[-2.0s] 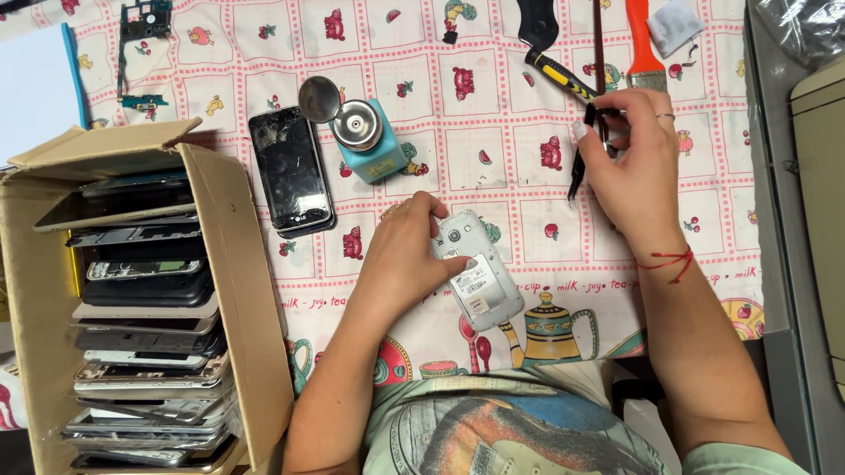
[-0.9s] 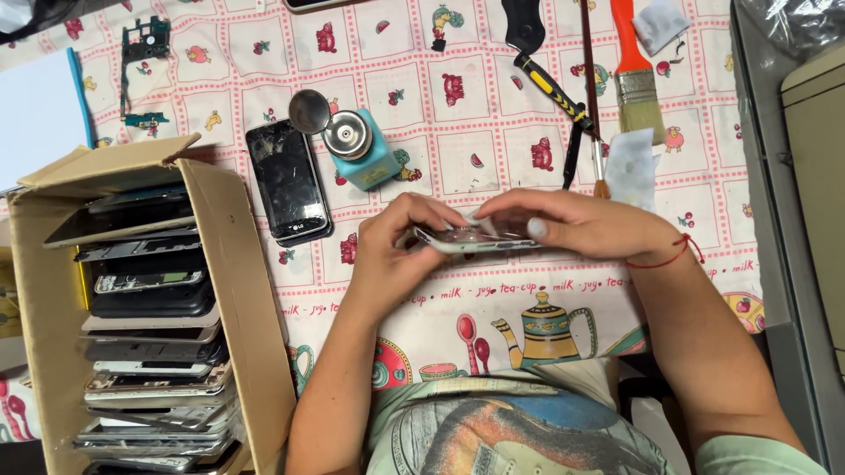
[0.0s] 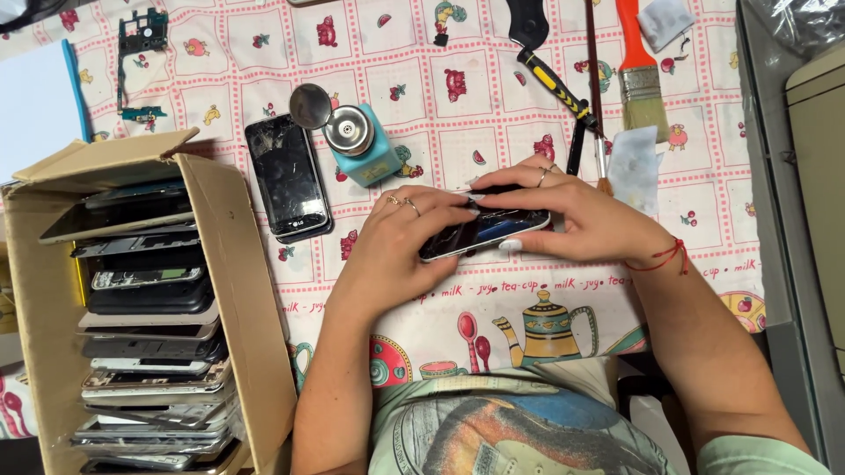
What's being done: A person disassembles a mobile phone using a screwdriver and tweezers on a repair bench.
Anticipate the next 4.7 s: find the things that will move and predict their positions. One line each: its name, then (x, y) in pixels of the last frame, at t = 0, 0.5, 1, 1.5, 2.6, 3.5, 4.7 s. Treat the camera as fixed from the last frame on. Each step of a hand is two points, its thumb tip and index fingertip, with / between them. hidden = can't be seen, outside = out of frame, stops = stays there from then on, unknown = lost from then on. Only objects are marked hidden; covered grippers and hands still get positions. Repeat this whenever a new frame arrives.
white phone with cracked screen and no back cover: (485, 227) (485, 234) (483, 228) (488, 241) (488, 246) (465, 243) (534, 153)
left hand: (453, 254)/(471, 220) (456, 256)/(470, 231) (456, 240)/(469, 235) (453, 258)/(466, 248) (454, 281)/(467, 236) (416, 190)/(410, 211) (416, 190)/(411, 204)
right hand: (504, 243)/(477, 202) (505, 250)/(478, 216) (509, 229)/(483, 212) (507, 250)/(489, 236) (508, 268)/(486, 233) (478, 270)/(473, 240) (554, 147)/(535, 145)

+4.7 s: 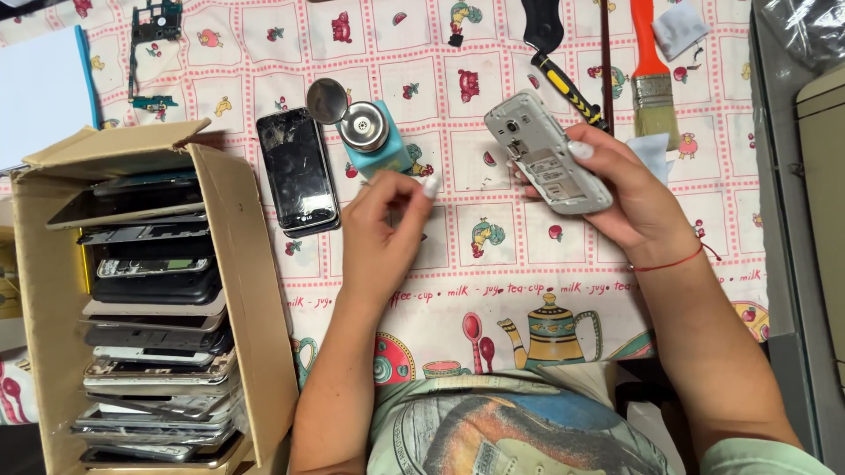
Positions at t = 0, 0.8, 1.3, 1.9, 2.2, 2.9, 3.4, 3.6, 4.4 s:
white phone with cracked screen and no back cover: (548, 154) (561, 144) (504, 215) (444, 247) stops
black curved tweezers: (595, 116) (595, 116) (595, 116) (582, 160) (580, 143) (603, 138) (559, 183) (558, 186) (554, 193)
left hand: (429, 187)/(424, 201) (444, 219)/(416, 208) (480, 238)/(459, 159) (361, 201)/(447, 195) (370, 197)/(444, 192) (370, 209)/(434, 198) (370, 207)/(434, 188) (370, 208)/(434, 188) (348, 221)/(445, 190)
right hand: (569, 149)/(549, 147) (603, 122)/(541, 125) (546, 194)/(492, 211) (587, 143)/(609, 128) (583, 157)/(590, 118) (579, 165)/(587, 150) (521, 235)/(528, 213) (522, 234)/(528, 212) (513, 241)/(527, 223)

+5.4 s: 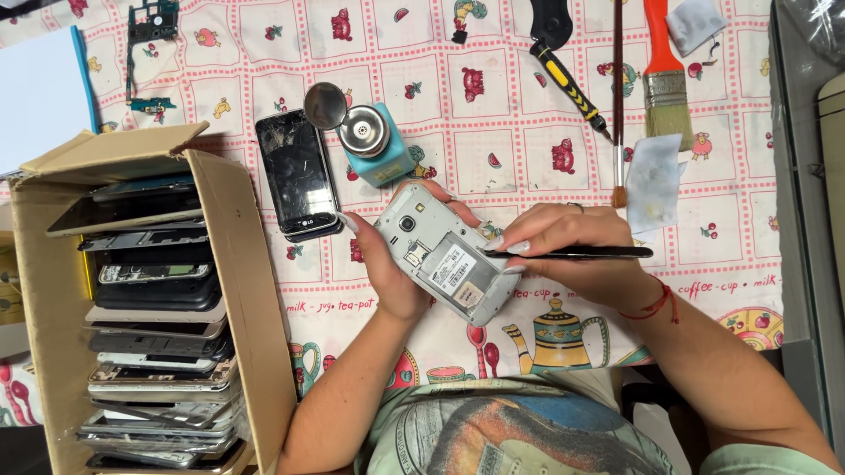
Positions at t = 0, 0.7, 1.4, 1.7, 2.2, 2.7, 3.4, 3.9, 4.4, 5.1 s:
white phone with cracked screen and no back cover: (446, 253) (452, 256) (448, 263) (448, 261) (448, 261) (450, 258) (502, 276) (458, 235) (484, 254) (491, 257)
black curved tweezers: (570, 252) (570, 242) (565, 235) (563, 233) (567, 243) (571, 250) (656, 173) (657, 165) (643, 164) (643, 161)
left hand: (348, 218)/(448, 195) (353, 213)/(453, 196) (349, 255)/(447, 212) (348, 254)/(446, 211) (348, 247)/(443, 208) (351, 248)/(446, 206) (555, 344)/(555, 249) (485, 283)/(480, 188) (540, 315)/(533, 227) (548, 311)/(544, 234)
right hand: (512, 265)/(522, 258) (517, 258)/(531, 246) (525, 259)/(535, 242) (525, 258)/(534, 239) (517, 264)/(531, 248) (513, 263)/(527, 253) (579, 160)/(611, 160) (589, 155)/(612, 148) (585, 152)/(595, 156) (586, 150)/(591, 155)

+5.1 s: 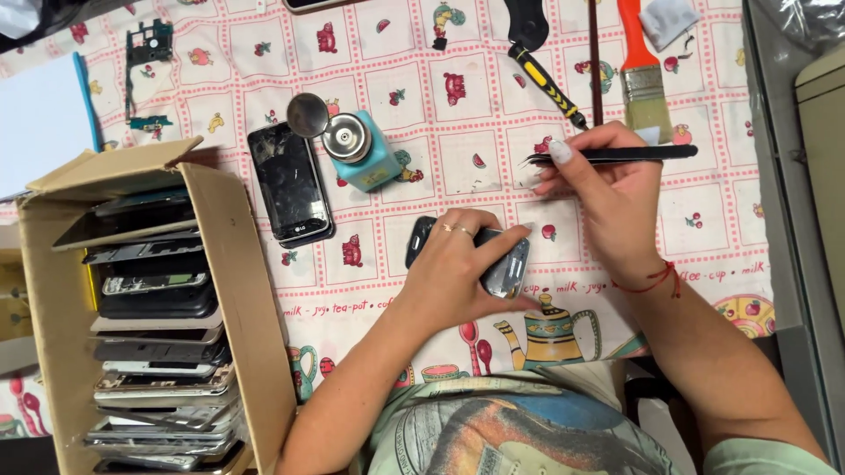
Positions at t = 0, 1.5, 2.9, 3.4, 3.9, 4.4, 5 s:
white phone with cracked screen and no back cover: (475, 255) (439, 251) (449, 253) stops
black curved tweezers: (614, 154) (574, 237) (548, 263) (553, 262) (554, 266) (553, 267) (543, 309)
left hand: (532, 305)/(525, 229) (445, 261)/(400, 229) (474, 268)/(419, 263) (481, 271)/(429, 269) (473, 269)/(429, 270) (478, 270)/(436, 277) (480, 264)/(431, 268)
right hand: (558, 146)/(565, 151) (499, 241)/(510, 232) (493, 241)/(498, 234) (492, 245)/(497, 239) (498, 246)/(498, 244) (495, 247)/(501, 243) (494, 249)/(488, 249)

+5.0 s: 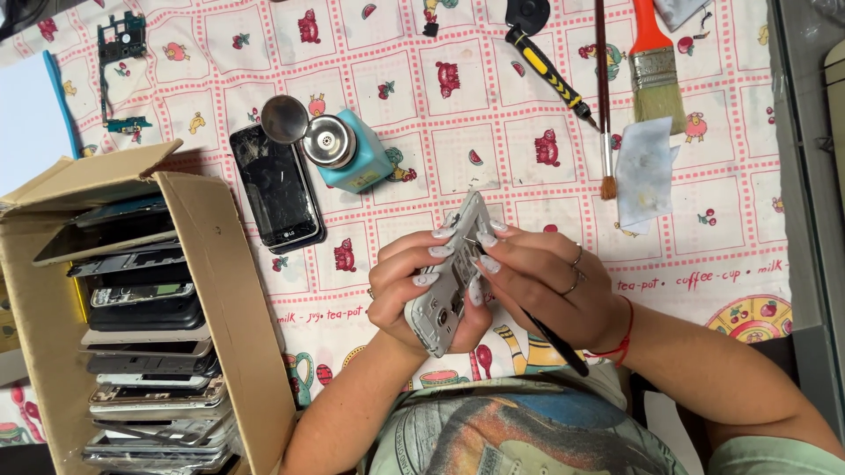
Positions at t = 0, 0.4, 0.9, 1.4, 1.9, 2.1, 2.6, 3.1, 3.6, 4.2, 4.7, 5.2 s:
white phone with cracked screen and no back cover: (448, 274) (446, 275) (443, 269) (442, 273) (444, 273) (450, 269) (446, 267) (443, 266) (428, 244) (422, 236) (424, 248) (435, 250)
black curved tweezers: (544, 330) (536, 337) (534, 339) (533, 314) (547, 286) (532, 301) (513, 337) (520, 331) (609, 188) (610, 88) (585, 69) (582, 67)
left hand: (476, 284)/(423, 289) (475, 285)/(416, 286) (459, 276)/(403, 262) (465, 280)/(406, 269) (465, 279)/(420, 277) (470, 272)/(431, 271) (465, 261)/(423, 257) (463, 263)/(417, 252) (406, 237)/(375, 194) (397, 226)/(401, 188) (411, 254)/(406, 201) (429, 258)/(407, 197)
right hand: (492, 263)/(484, 266) (492, 271)/(486, 273) (482, 266)/(483, 270) (488, 265)/(490, 270) (491, 257)/(495, 258) (484, 256)/(486, 261) (482, 270)/(480, 266) (483, 257)/(484, 264) (539, 176)/(546, 174) (612, 111)/(620, 100) (606, 100)/(616, 80) (567, 113)/(586, 110)

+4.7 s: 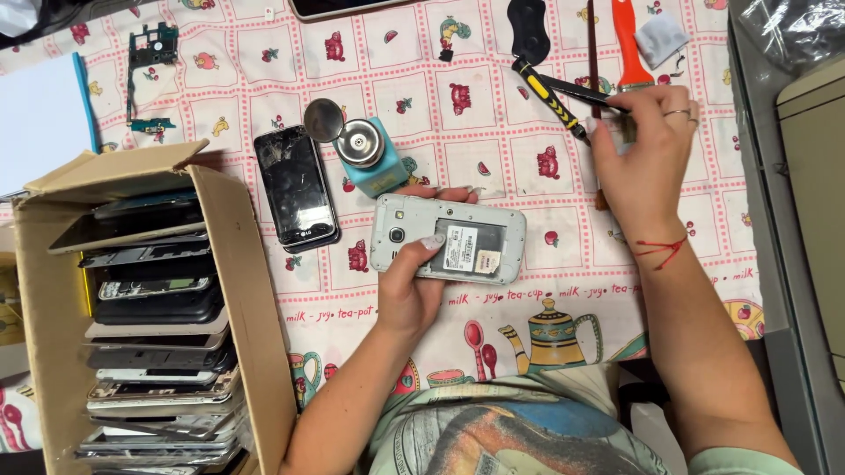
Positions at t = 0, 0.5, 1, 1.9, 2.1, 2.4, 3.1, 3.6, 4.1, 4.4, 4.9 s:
white phone with cracked screen and no back cover: (448, 239) (456, 242) (445, 231) (450, 228) (462, 260) (471, 273) (480, 278) (480, 278) (484, 279) (502, 281) (516, 278)
yellow and black screwdriver: (551, 99) (545, 101) (539, 106) (547, 118) (561, 117) (578, 162) (536, 197) (534, 194) (534, 213) (537, 236) (562, 242)
left hand: (436, 244)/(432, 196) (451, 248)/(432, 193) (424, 220)/(425, 192) (481, 224)/(422, 188) (495, 287)/(405, 217) (471, 311)/(441, 260) (474, 319)/(456, 268) (474, 319)/(457, 272) (466, 319)/(464, 271) (480, 317)/(486, 271) (494, 313)/(503, 270)
right hand: (602, 121)/(611, 104) (566, 132)/(583, 130) (549, 144)/(572, 145) (567, 148)/(563, 114) (575, 149)/(573, 115) (553, 167)/(565, 155) (533, 197)/(530, 196) (533, 191)/(534, 191) (525, 233)/(531, 192) (553, 238)/(579, 242) (636, 242)/(619, 264)

